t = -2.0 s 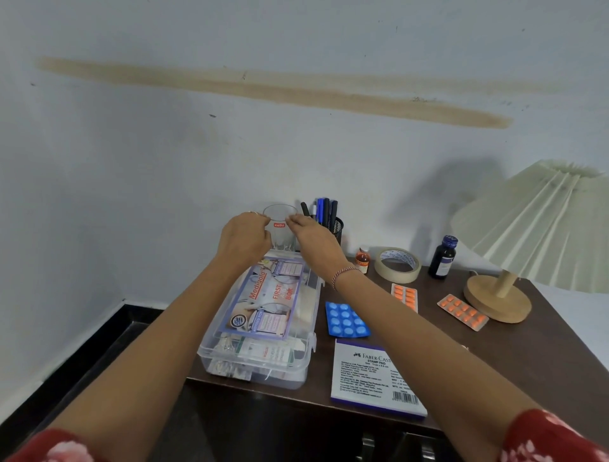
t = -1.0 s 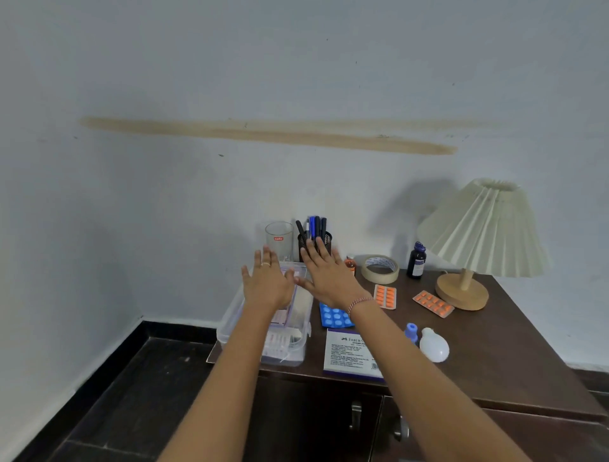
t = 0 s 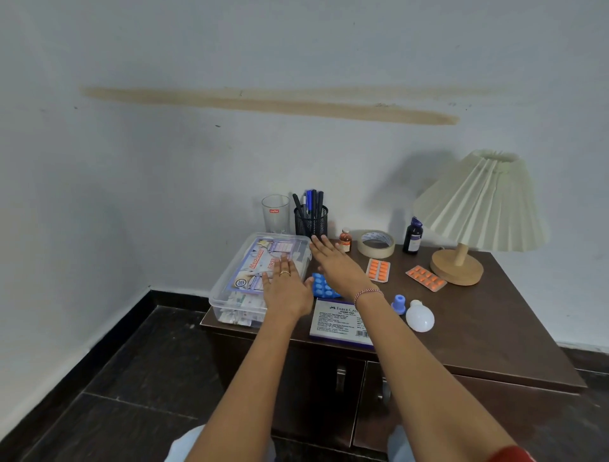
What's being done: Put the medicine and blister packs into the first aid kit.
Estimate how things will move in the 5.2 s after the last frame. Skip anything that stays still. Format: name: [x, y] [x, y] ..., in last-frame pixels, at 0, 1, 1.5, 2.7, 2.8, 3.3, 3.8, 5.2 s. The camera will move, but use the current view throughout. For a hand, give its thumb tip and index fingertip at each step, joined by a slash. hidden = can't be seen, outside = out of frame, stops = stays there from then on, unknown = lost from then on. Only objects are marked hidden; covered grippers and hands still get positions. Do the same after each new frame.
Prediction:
clear plastic first aid box with hinged lid: [257, 276] [268, 272] [268, 273] [270, 274] [269, 273] [270, 271] [285, 285] [277, 277]
left hand: [309, 274]/[286, 254] [309, 297]/[305, 259] [304, 296]/[305, 273] [300, 286]/[301, 257] [302, 283]/[303, 253] [297, 308]/[312, 285] [249, 266]/[256, 261] [177, 248]/[175, 254]
right hand: [325, 264]/[310, 237] [330, 269]/[315, 248] [327, 266]/[315, 245] [337, 252]/[337, 243] [329, 253]/[323, 253] [321, 246]/[318, 244] [305, 237]/[305, 224] [198, 264]/[202, 263]

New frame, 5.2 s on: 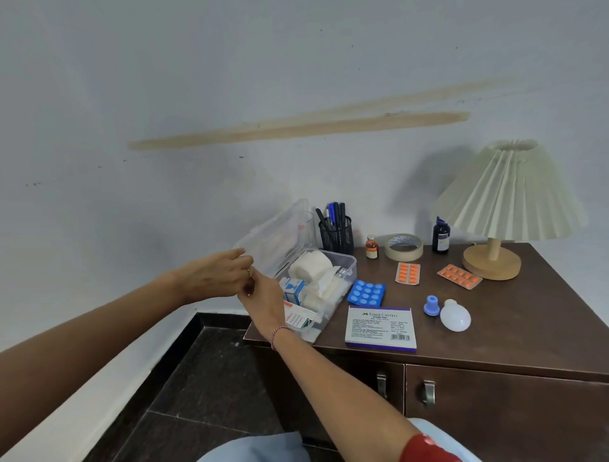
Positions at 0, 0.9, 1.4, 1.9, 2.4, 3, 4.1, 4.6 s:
clear plastic first aid box with hinged lid: [310, 288] [305, 294] [307, 290] [322, 291] [328, 285] [327, 287] [333, 290] [333, 290]
blue blister pack: [366, 293] [366, 293] [366, 293] [366, 293] [366, 293] [366, 293] [401, 294] [403, 280]
left hand: [219, 270]/[218, 276] [221, 271]/[234, 274] [233, 298]/[243, 292] [245, 307]/[263, 297] [258, 312]/[268, 306] [261, 314]/[267, 299] [393, 269]/[396, 273] [387, 266]/[395, 269]
right hand: [239, 282]/[242, 281] [237, 302]/[243, 296] [246, 303]/[250, 305] [259, 308]/[265, 308] [265, 306]/[267, 300] [271, 298]/[266, 294] [408, 283]/[410, 274] [417, 274]/[411, 265]

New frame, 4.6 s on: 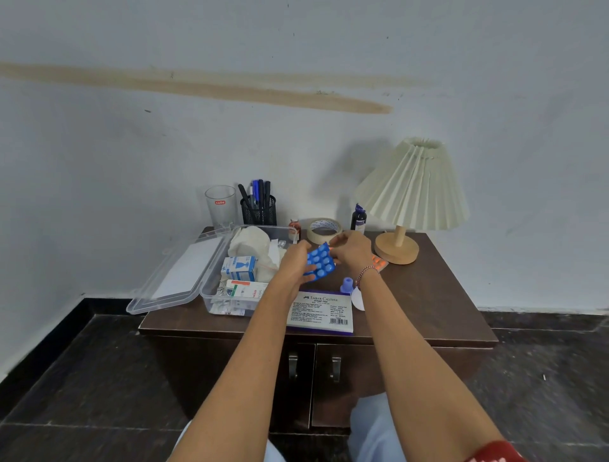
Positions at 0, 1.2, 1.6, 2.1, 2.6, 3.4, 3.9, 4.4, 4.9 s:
blue blister pack: [320, 261] [260, 252] [259, 255] [263, 258] stops
orange blister pack: [320, 256] [320, 256] [320, 256] [320, 256] [332, 253] [332, 251] [328, 235] [302, 233] [274, 247]
left hand: [306, 247]/[314, 250] [243, 237]/[252, 240] [245, 240]/[255, 251] [282, 231]/[290, 230] [321, 237]/[326, 241] [323, 242]/[328, 245] [317, 229]/[328, 229] [281, 221]/[291, 228] [244, 230]/[255, 236]
right hand: [333, 255]/[329, 247] [291, 235]/[286, 235] [287, 234]/[286, 235] [340, 231]/[330, 228] [341, 247]/[338, 240] [348, 247]/[339, 241] [350, 236]/[342, 228] [330, 233]/[321, 226] [304, 238]/[293, 237]

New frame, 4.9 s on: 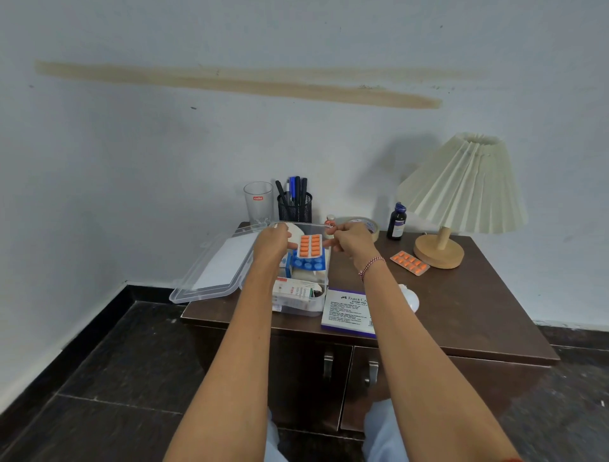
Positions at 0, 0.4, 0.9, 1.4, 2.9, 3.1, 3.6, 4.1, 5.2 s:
orange blister pack: [310, 246] [310, 251] [309, 255] [309, 257] [321, 258] stops
orange blister pack: [410, 263] [410, 263] [410, 263] [410, 263] [410, 263] [410, 263] [406, 259] [407, 263] [398, 255]
left hand: [281, 227]/[290, 234] [290, 233]/[295, 240] [293, 235]/[297, 244] [292, 235]/[296, 241] [378, 234]/[377, 246] [387, 237]/[384, 247] [383, 239]/[382, 248] [384, 242]/[382, 244] [378, 238]/[381, 240]
right hand: [340, 237]/[330, 236] [330, 235]/[325, 239] [324, 244]/[318, 240] [326, 239]/[317, 237] [438, 262]/[428, 257] [437, 263]/[427, 257] [435, 264]/[426, 259] [432, 263]/[426, 255] [410, 253]/[411, 248]

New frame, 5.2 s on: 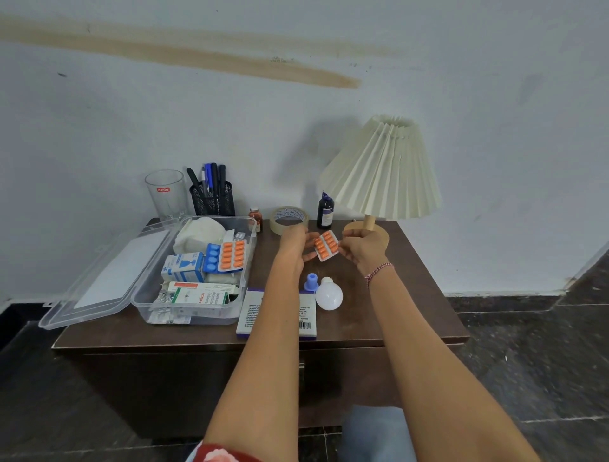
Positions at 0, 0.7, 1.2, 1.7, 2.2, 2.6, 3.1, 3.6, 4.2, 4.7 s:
orange blister pack: [326, 246] [269, 228] [227, 243] [230, 256] stops
small brown medicine bottle with orange label: [255, 219] [255, 219] [255, 219] [255, 219] [255, 219] [255, 219] [252, 219] [257, 208] [252, 210] [233, 241]
right hand: [340, 243]/[341, 237] [280, 229]/[284, 219] [246, 244]/[241, 234] [250, 247]/[237, 247] [272, 214]/[269, 206] [267, 213]/[269, 201] [262, 220]/[263, 204] [259, 204]/[262, 194] [245, 197]/[253, 190] [236, 233]/[238, 217]

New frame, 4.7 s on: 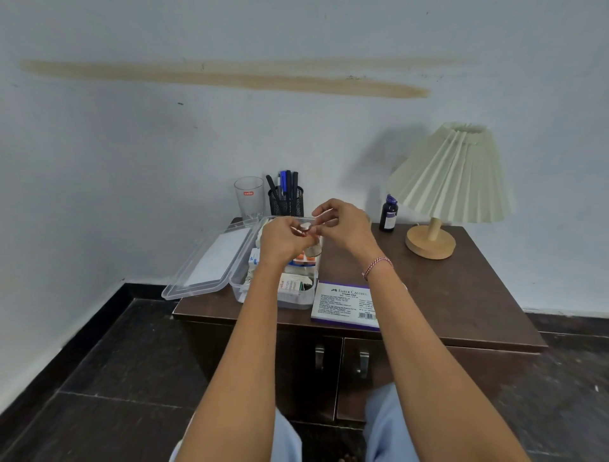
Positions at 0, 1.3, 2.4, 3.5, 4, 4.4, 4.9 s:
small brown medicine bottle with orange label: [306, 238] [293, 270] hidden [303, 269] stops
dark medicine bottle with blue cap: [388, 214] [388, 214] [388, 214] [389, 208] [379, 214] [355, 208] [318, 208]
left hand: [317, 235]/[304, 231] [290, 265]/[283, 264] [320, 221]/[322, 224] [382, 207]/[388, 212] [386, 220]/[375, 210] [366, 208]/[348, 200] [325, 203]/[307, 199]
right hand: [311, 231]/[313, 217] [302, 269]/[309, 254] [354, 226]/[353, 226] [388, 220]/[385, 215] [390, 223]/[387, 212] [365, 221]/[362, 206] [323, 216]/[330, 204]

